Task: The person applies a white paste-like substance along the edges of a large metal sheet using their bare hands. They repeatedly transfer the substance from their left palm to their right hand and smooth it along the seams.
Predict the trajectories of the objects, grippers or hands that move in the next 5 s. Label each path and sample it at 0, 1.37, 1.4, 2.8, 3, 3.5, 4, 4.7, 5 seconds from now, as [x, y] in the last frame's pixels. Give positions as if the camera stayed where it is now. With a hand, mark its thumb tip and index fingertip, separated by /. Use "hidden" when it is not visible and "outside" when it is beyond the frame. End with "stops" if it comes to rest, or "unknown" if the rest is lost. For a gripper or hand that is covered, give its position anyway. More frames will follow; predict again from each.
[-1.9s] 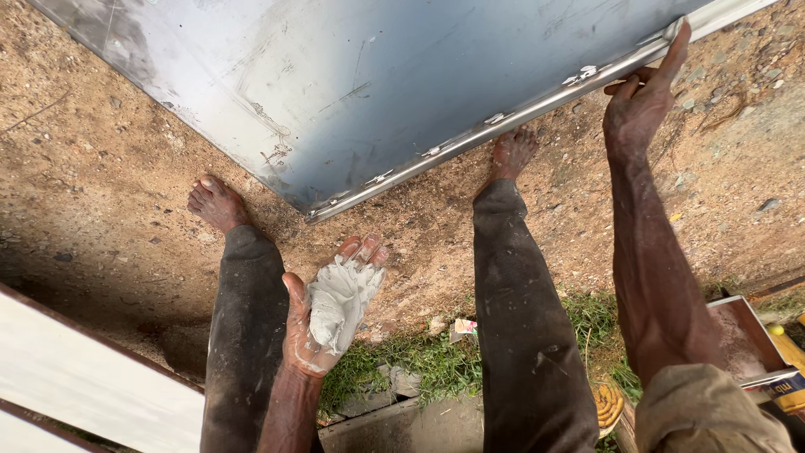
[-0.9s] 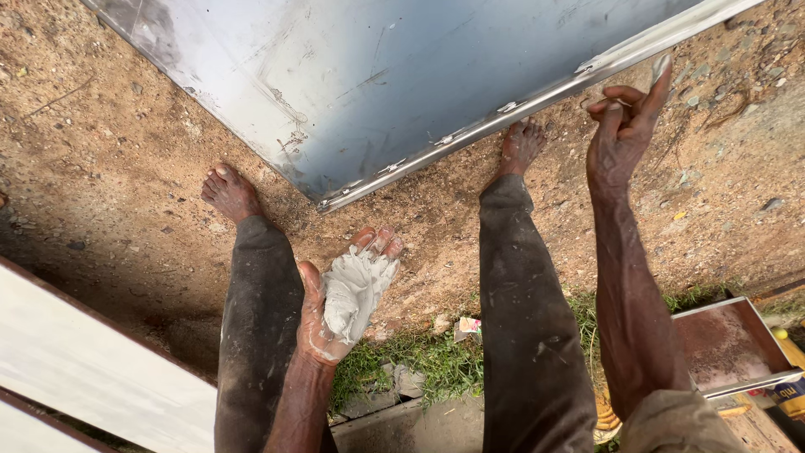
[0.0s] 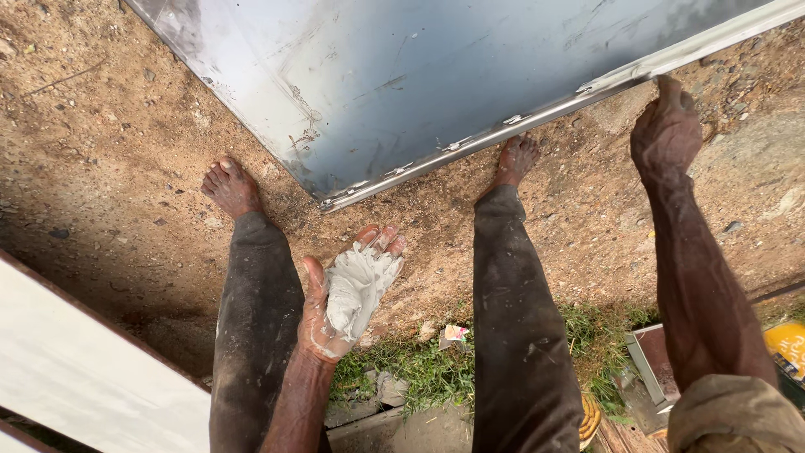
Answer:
lump of white putty: [358, 291] [336, 282] [336, 280] [261, 327] [285, 318] [308, 299] [309, 297] stops
left hand: [301, 259]/[378, 234] [273, 255]/[350, 222] [274, 253]/[348, 219] [170, 297]/[276, 244] [211, 285]/[302, 249] [249, 268]/[328, 244] [251, 265]/[330, 242] stops
right hand: [654, 108]/[667, 74] [513, 152]/[536, 112] [514, 152]/[532, 110] [652, 279]/[597, 214] [668, 184]/[637, 140] [643, 121]/[653, 94] [613, 127]/[618, 78] [579, 131]/[625, 86] [551, 133]/[580, 101]

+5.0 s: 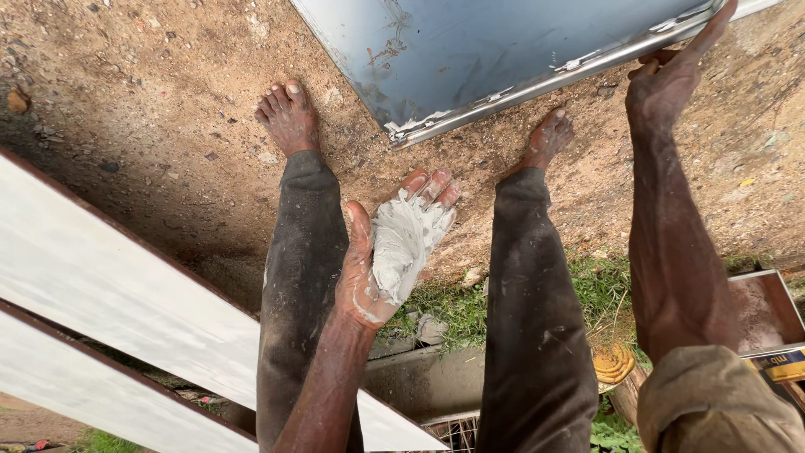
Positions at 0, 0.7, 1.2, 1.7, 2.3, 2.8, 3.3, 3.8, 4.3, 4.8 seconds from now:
lump of white putty: [406, 243] [397, 243] [401, 225] [427, 229] [383, 242] [381, 248] [386, 245] [389, 241] [384, 243] [381, 245]
left hand: [343, 206]/[426, 180] [332, 207]/[417, 176] [339, 188]/[415, 155] [360, 193]/[442, 168] [313, 203]/[396, 171] [306, 211]/[394, 177] [312, 210]/[398, 176] [317, 203]/[404, 170] [309, 207]/[399, 175] [303, 210]/[395, 175]
right hand: [664, 54]/[731, 5] [582, 102]/[617, 53] [529, 162]/[547, 109] [477, 284]/[434, 232] [769, 112]/[744, 53] outside outside [796, 30]/outside [698, 40]/outside [602, 84]/[654, 41]

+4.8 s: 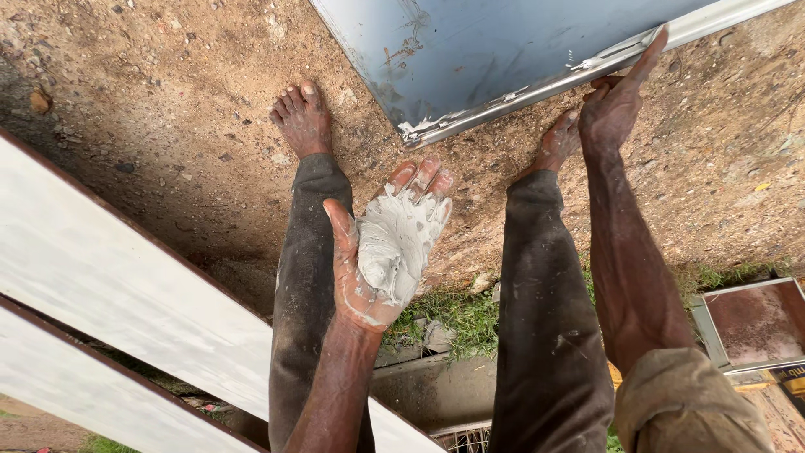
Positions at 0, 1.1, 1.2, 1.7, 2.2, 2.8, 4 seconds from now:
lump of white putty: [399, 242] [371, 230] [366, 224] [400, 298] [406, 327] [292, 291] [287, 285]
left hand: [321, 205]/[413, 171] [288, 194]/[375, 152] [280, 185]/[372, 136] [279, 235]/[432, 182] [294, 314]/[414, 230] [223, 255]/[311, 224] [216, 248]/[308, 222]
right hand: [614, 87]/[668, 43] [499, 144]/[527, 89] [496, 143]/[527, 92] [488, 442]/[438, 313] [670, 354]/[607, 308] [669, 127]/[672, 80] [652, 89]/[671, 47]

